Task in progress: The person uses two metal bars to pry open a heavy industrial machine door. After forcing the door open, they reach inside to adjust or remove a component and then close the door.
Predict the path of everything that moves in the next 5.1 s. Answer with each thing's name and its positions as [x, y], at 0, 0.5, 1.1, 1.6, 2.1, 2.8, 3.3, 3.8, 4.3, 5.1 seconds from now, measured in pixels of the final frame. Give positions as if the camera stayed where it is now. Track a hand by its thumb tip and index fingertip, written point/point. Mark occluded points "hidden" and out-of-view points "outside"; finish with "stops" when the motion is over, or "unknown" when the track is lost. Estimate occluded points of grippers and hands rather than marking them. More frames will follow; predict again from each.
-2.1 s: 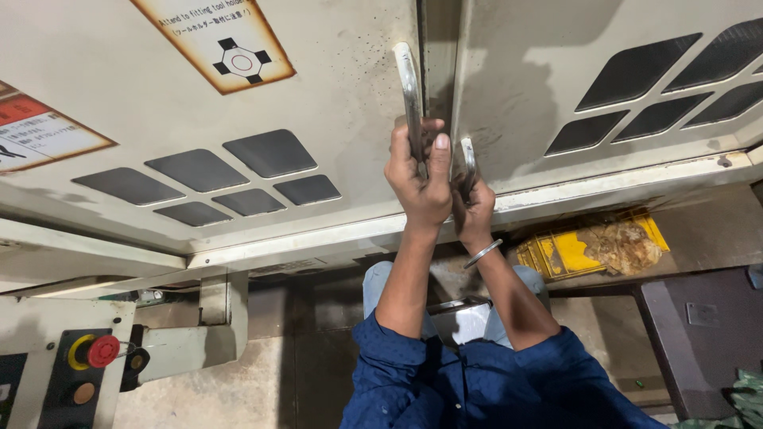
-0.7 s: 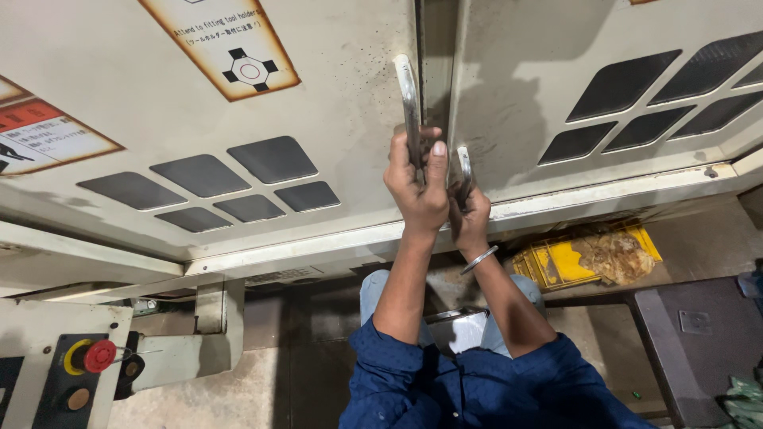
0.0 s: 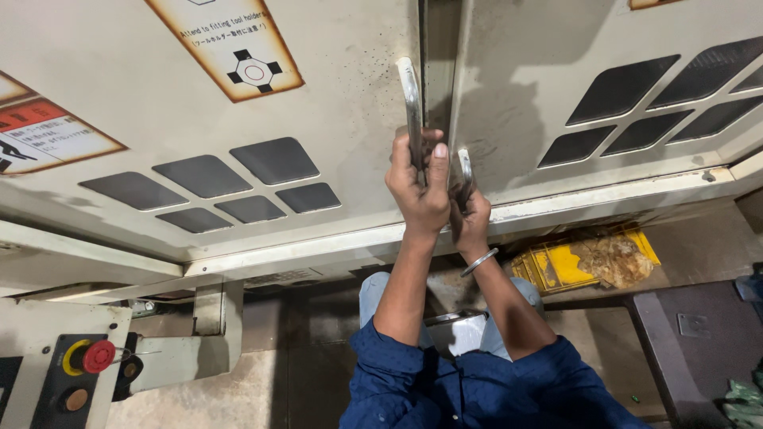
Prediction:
right hand: [446, 195]/[451, 196] [447, 195]/[451, 196] [446, 194]/[451, 195] [448, 193]/[451, 192] [446, 194]/[449, 187] stops

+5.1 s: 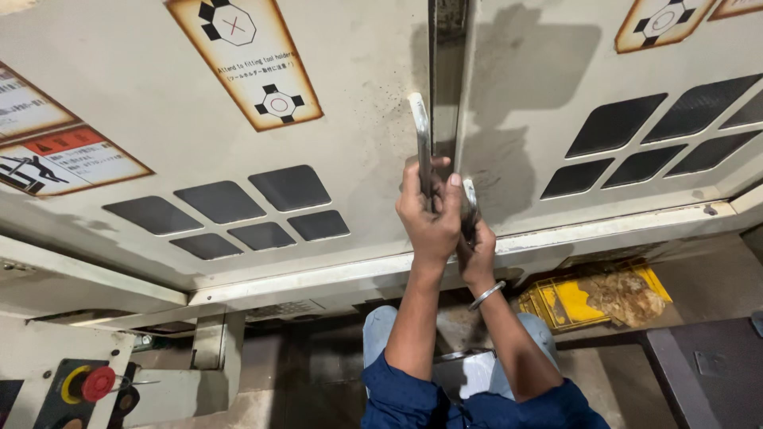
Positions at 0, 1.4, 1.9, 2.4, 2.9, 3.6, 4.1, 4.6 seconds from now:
left hand: [454, 174]/[444, 161] [448, 190]/[441, 159] [452, 186]/[440, 157] [451, 192]/[439, 157] [447, 194]/[438, 160] [447, 194]/[435, 159] [450, 186]/[437, 162] [449, 186]/[437, 162]

